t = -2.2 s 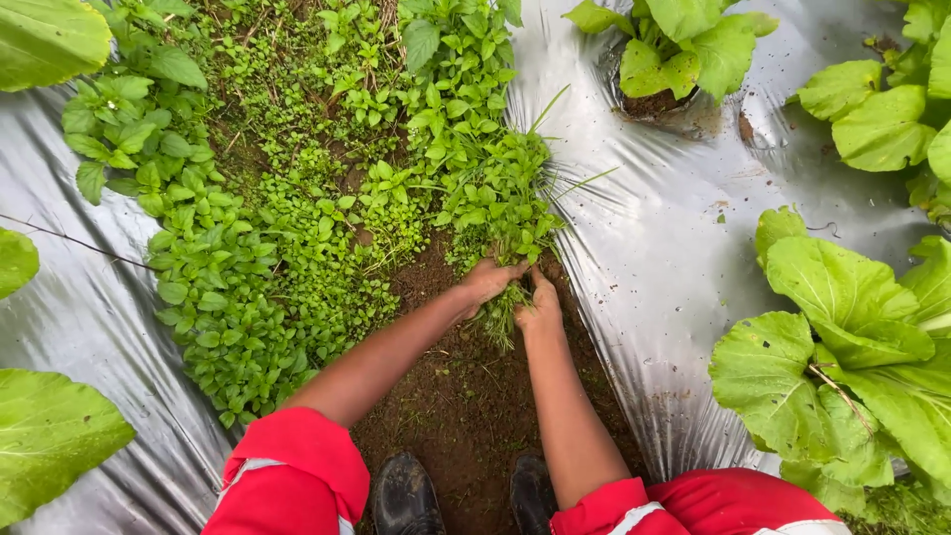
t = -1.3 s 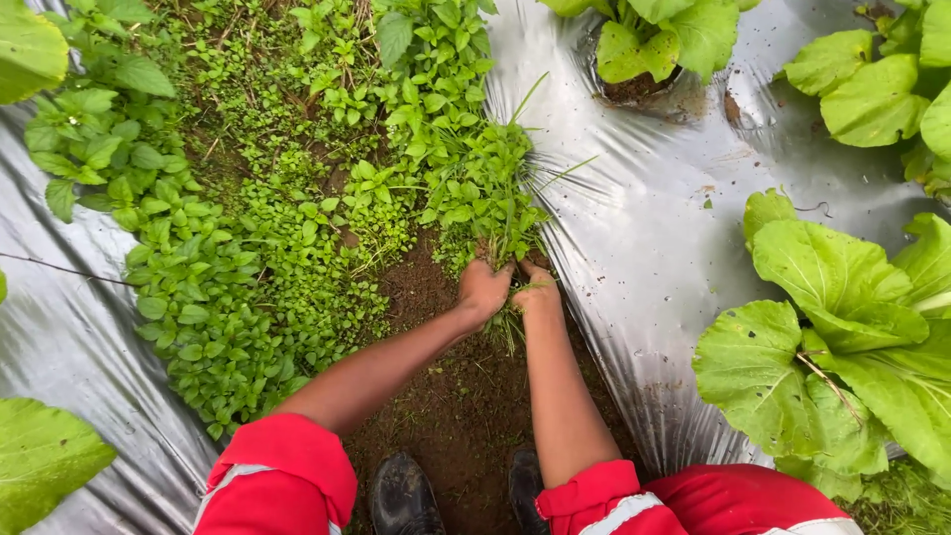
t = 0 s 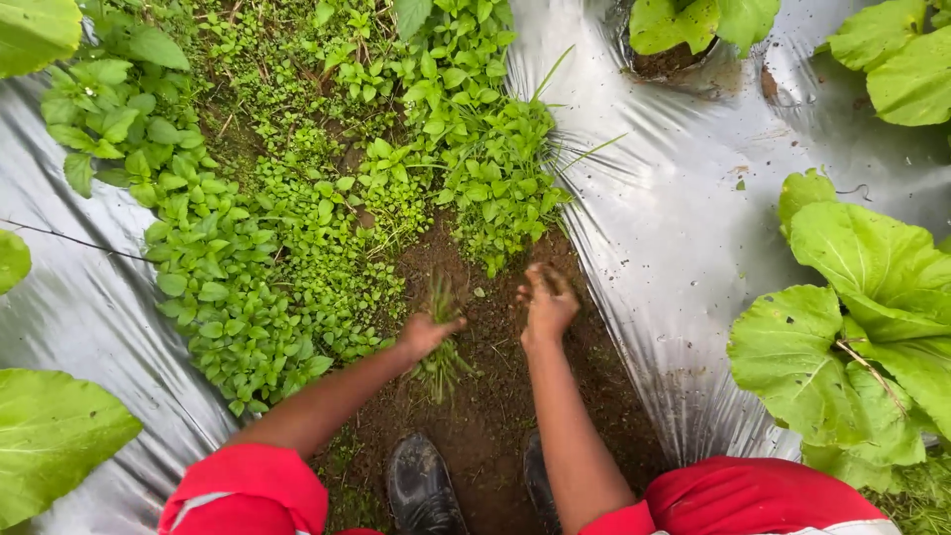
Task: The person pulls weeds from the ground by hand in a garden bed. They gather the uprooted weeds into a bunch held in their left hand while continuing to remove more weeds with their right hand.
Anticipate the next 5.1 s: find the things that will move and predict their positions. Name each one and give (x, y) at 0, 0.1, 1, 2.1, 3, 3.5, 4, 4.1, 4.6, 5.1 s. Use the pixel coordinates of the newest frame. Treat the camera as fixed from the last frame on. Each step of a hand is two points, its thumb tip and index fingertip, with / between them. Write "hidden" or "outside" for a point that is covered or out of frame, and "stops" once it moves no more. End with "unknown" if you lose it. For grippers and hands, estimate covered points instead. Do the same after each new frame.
bunch of grassy green weeds: (440, 348) (442, 361) (440, 357) (443, 361) (445, 355) (447, 367) (445, 362) stops
left hand: (469, 324)/(439, 342) (466, 339)/(436, 357) (465, 341)/(434, 357) (467, 344)/(438, 357) (469, 324)/(430, 327) (472, 342)/(461, 357) (470, 332)/(446, 339) (471, 327)/(438, 338) (465, 338)/(441, 352) (468, 341)/(436, 358)
right hand: (529, 270)/(537, 268) (544, 263)/(539, 273) (553, 224)/(534, 225) (536, 255)/(524, 258) (466, 335)/(467, 354) (541, 230)/(523, 235) (525, 263)/(517, 272) (501, 288)/(491, 300) (524, 247)/(504, 250) (531, 234)/(521, 242)

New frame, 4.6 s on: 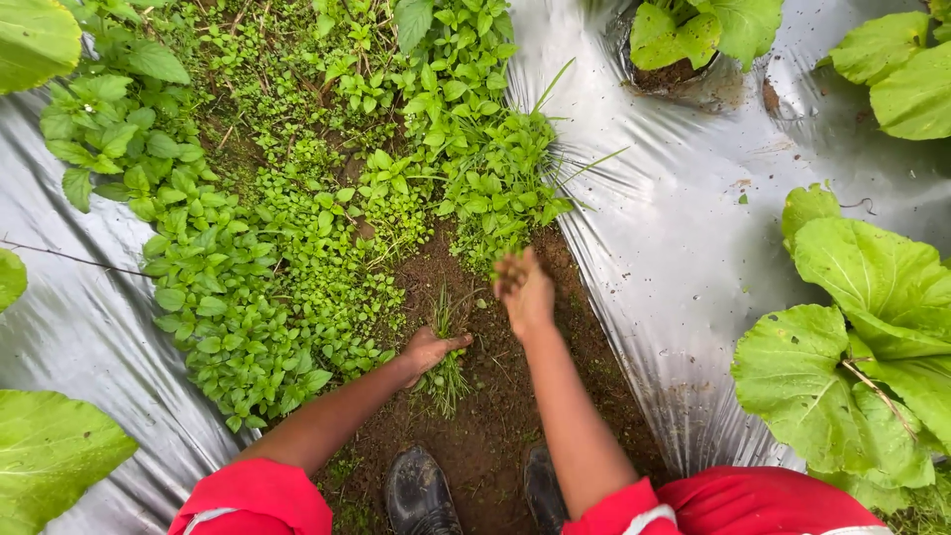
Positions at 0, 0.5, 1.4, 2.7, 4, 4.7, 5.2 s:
bunch of grassy green weeds: (444, 363) (445, 364) (458, 356) (431, 361) (435, 361) (437, 361) (447, 343)
left hand: (468, 341)/(443, 355) (471, 344)/(439, 361) (485, 329)/(455, 338) (424, 333)/(423, 349) (456, 339)/(428, 356) (458, 339)/(431, 357) (488, 322)/(463, 343)
right hand: (527, 250)/(507, 253) (534, 236)/(524, 244) (478, 326)/(478, 328) (525, 255)/(506, 264) (514, 286)/(510, 295) (509, 308)/(505, 306) (454, 346)/(459, 353)

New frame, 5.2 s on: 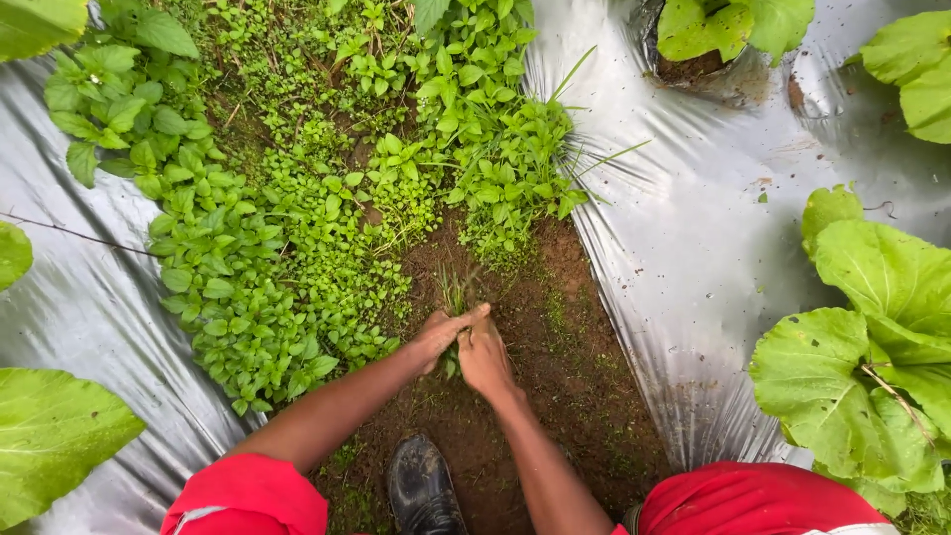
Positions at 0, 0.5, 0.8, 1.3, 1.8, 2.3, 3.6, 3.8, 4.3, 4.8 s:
bunch of grassy green weeds: (453, 327) (444, 346) stops
left hand: (497, 308)/(469, 328) (477, 338)/(447, 346) (457, 337)/(443, 345) (471, 314)/(447, 331) (458, 335)/(448, 341) stops
right hand: (461, 331)/(465, 338) (532, 274)/(506, 282) (527, 267)/(519, 260) (486, 323)/(479, 321) (527, 247)/(515, 247) (531, 255)/(523, 254) (520, 245)/(511, 249) (526, 251)/(522, 251) (539, 245)/(533, 241) (525, 245)/(524, 242)

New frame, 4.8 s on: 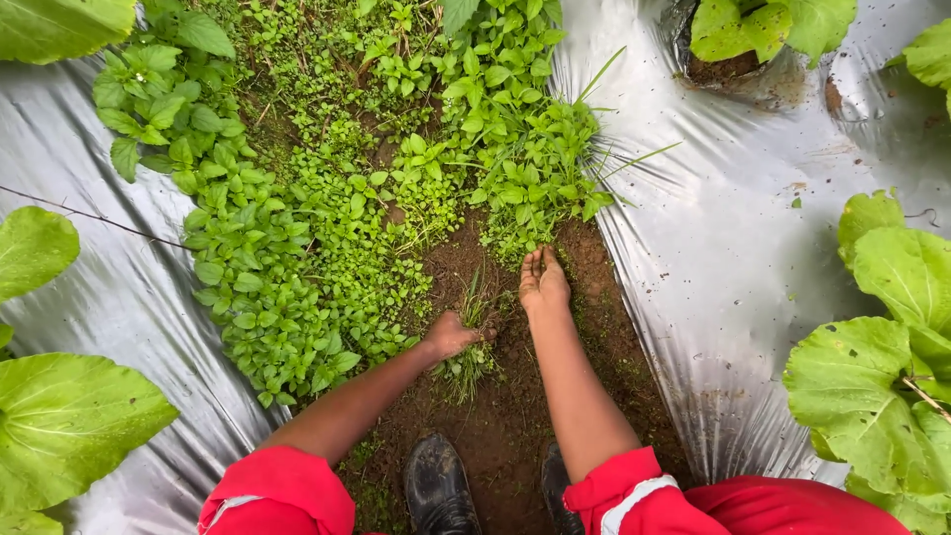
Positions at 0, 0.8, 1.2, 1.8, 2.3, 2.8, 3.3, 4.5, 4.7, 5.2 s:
right hand: (547, 251)/(545, 247) (551, 261)/(545, 260) (546, 236)/(537, 239) (551, 234)/(543, 238) (528, 272)/(524, 270) (535, 261)/(532, 259) (541, 245)/(531, 243) (535, 283)/(533, 287) (531, 304)/(524, 306) (494, 345)/(490, 336)

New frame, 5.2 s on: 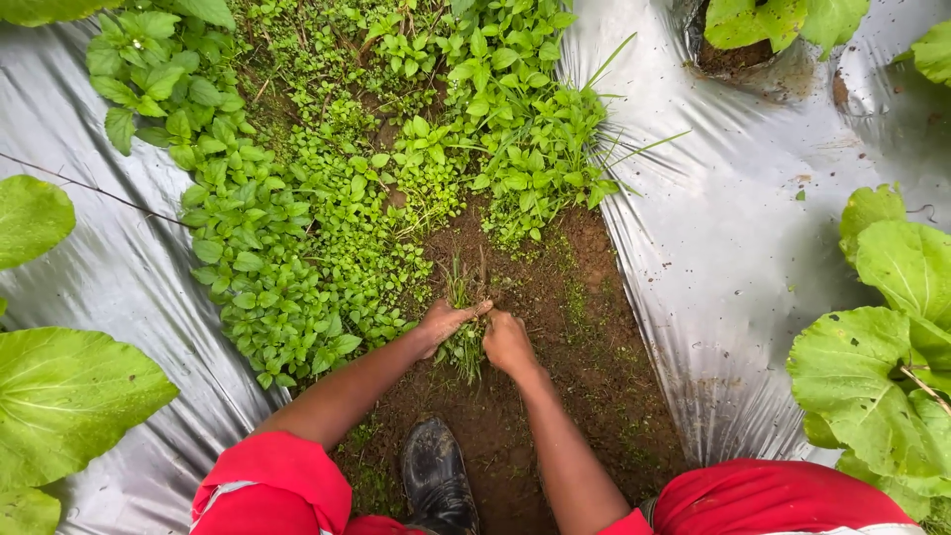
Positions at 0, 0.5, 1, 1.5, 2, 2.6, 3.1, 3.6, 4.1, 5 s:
bunch of grassy green weeds: (465, 328) (464, 332) (464, 334) (462, 335) (466, 335) (470, 293) (460, 324) stops
left hand: (481, 313)/(457, 319) (480, 318)/(462, 324) (484, 322)/(460, 329) (483, 324)/(458, 333) (488, 322)/(463, 329) (480, 275)/(460, 286) (472, 305)/(457, 317) (474, 312)/(457, 322) stops
right hand: (490, 333)/(487, 325) (522, 272)/(532, 254) (514, 288)/(510, 283) (521, 263)/(518, 259) (534, 236)/(528, 249) (502, 273)/(494, 286) (542, 235)/(524, 250) (541, 261)/(533, 262) (549, 249)/(544, 254) (551, 241)/(538, 259)

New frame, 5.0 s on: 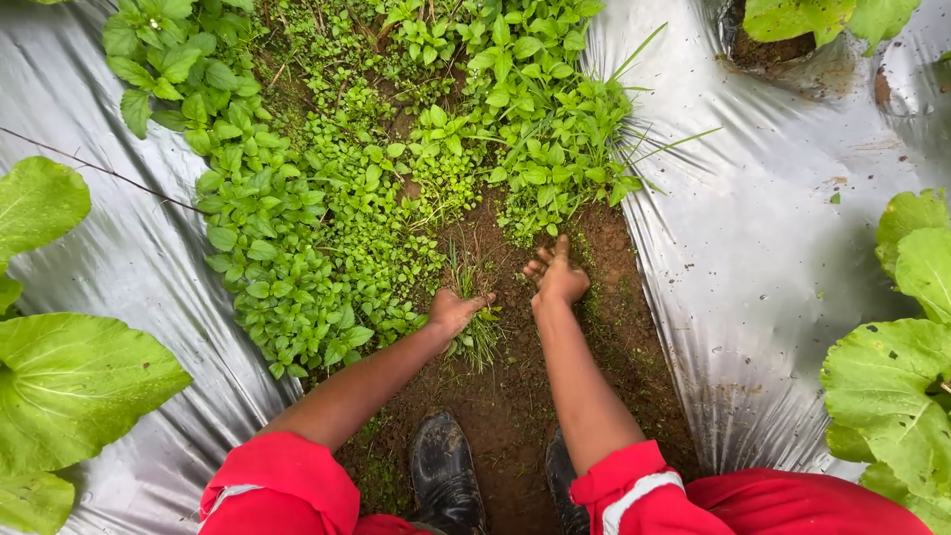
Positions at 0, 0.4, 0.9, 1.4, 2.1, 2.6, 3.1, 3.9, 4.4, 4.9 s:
right hand: (567, 237)/(553, 254) (562, 251)/(554, 255) (500, 278)/(518, 292) (539, 258)/(540, 277) (516, 266)/(521, 273) (505, 272)/(509, 278) (531, 252)/(539, 261) (521, 289)/(534, 291) (515, 261)/(519, 258) (511, 241)/(520, 233)

